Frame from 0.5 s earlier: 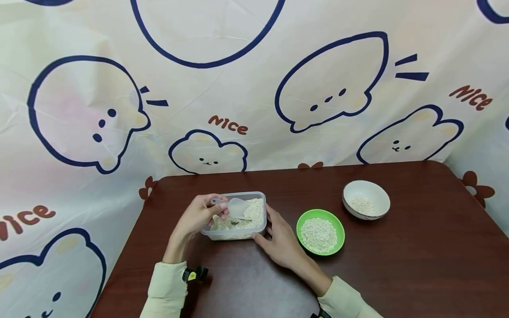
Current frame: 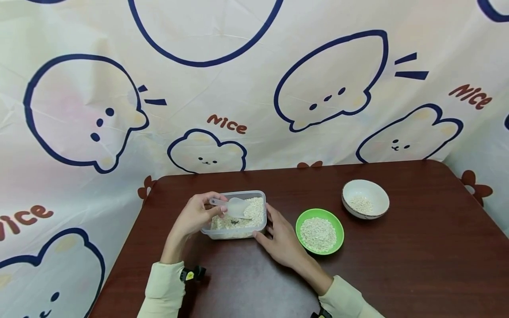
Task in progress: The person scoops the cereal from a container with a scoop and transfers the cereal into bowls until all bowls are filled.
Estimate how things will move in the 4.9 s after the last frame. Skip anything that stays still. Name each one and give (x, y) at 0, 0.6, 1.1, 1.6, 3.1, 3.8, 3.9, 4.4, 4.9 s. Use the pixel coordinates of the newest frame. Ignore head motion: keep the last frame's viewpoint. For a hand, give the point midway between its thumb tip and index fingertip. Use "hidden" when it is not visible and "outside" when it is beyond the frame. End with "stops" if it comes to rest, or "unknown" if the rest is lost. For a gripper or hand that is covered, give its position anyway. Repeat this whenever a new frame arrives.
translucent plastic scoop: (232, 206) (234, 206) (236, 206) (233, 206) (227, 192) (268, 182) (275, 181) (301, 179) (323, 178)
left hand: (222, 206) (224, 206) (226, 207) (220, 205) (207, 193) (249, 182) (256, 181) (282, 177) (307, 175)
right hand: (254, 216) (254, 215) (254, 216) (254, 216) (265, 209) (303, 203) (310, 203) (341, 202) (367, 200)

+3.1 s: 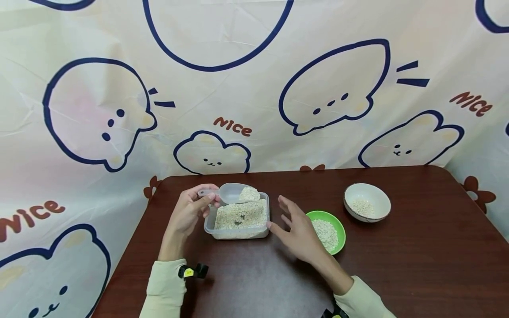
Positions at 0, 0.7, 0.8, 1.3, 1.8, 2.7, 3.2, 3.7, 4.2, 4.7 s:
translucent plastic scoop: (231, 193) (272, 183) (278, 182) (304, 181) (326, 181) (343, 186) (345, 185) (345, 186) (329, 181) (296, 183)
left hand: (213, 192) (253, 183) (260, 182) (286, 179) (310, 177) (332, 182) (333, 182) (333, 182) (316, 179) (280, 181)
right hand: (269, 210) (306, 205) (312, 205) (344, 204) (369, 203) (376, 211) (375, 210) (376, 210) (379, 205) (360, 201)

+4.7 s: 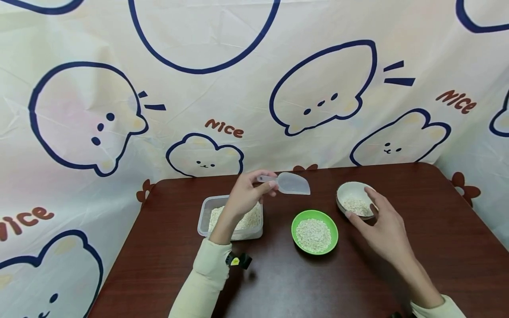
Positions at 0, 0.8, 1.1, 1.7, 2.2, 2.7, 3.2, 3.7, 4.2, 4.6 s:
translucent plastic scoop: (288, 183) (236, 190) (223, 196) (210, 207) (206, 210) (207, 216) (222, 220) (231, 218) stops
left hand: (272, 181) (220, 191) (207, 196) (193, 205) (193, 207) (197, 213) (212, 218) (222, 216) stops
right hand: (351, 199) (301, 204) (285, 208) (263, 219) (255, 222) (252, 222) stops

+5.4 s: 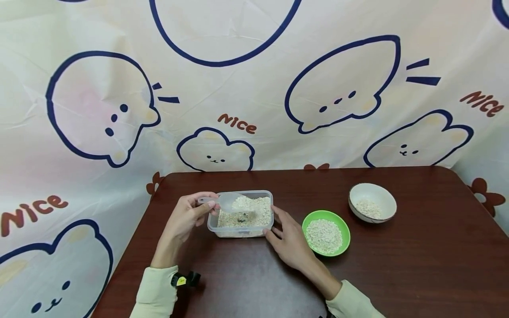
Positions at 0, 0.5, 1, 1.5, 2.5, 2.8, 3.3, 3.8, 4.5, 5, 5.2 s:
translucent plastic scoop: (228, 202) (229, 198) (248, 188) (279, 182) (329, 183) (342, 181) (353, 186) (351, 183) (335, 179) (297, 179) (282, 183)
left hand: (212, 200) (212, 197) (230, 188) (261, 182) (315, 179) (329, 178) (341, 183) (340, 180) (322, 176) (280, 177) (265, 182)
right hand: (262, 216) (266, 214) (286, 208) (327, 203) (379, 202) (385, 203) (381, 211) (380, 211) (387, 207) (370, 203) (354, 202)

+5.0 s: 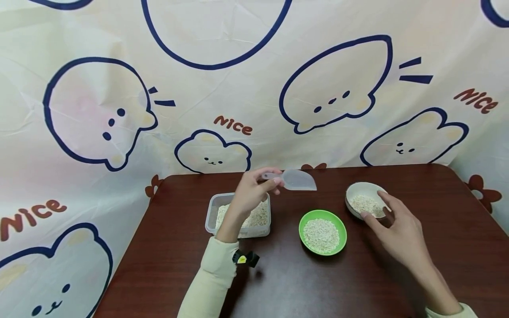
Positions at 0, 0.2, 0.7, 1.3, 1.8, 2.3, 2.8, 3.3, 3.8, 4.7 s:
translucent plastic scoop: (293, 179) (278, 183) (246, 188) (223, 195) (217, 199) (220, 206) (234, 206) (242, 205) stops
left hand: (276, 177) (261, 182) (230, 188) (207, 194) (200, 197) (206, 203) (221, 204) (231, 203) stops
right hand: (365, 202) (350, 201) (317, 203) (292, 209) (273, 213) (262, 218) (260, 217) stops

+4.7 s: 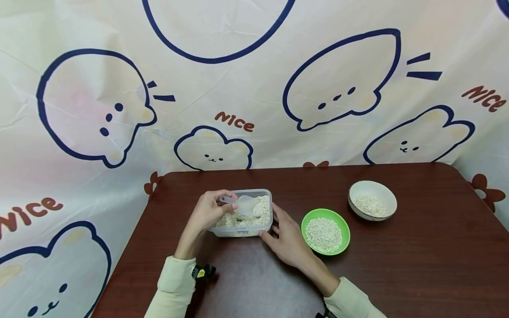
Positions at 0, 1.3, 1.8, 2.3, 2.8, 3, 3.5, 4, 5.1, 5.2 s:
translucent plastic scoop: (243, 204) (247, 205) (246, 204) (232, 197) (228, 193) (232, 189) (263, 181) (294, 178) (350, 184) (351, 184)
left hand: (232, 204) (236, 205) (233, 203) (217, 195) (212, 192) (214, 188) (245, 179) (278, 175) (338, 179) (340, 180)
right hand: (259, 215) (260, 215) (261, 215) (261, 213) (267, 209) (271, 206) (301, 200) (333, 199) (383, 206) (382, 207)

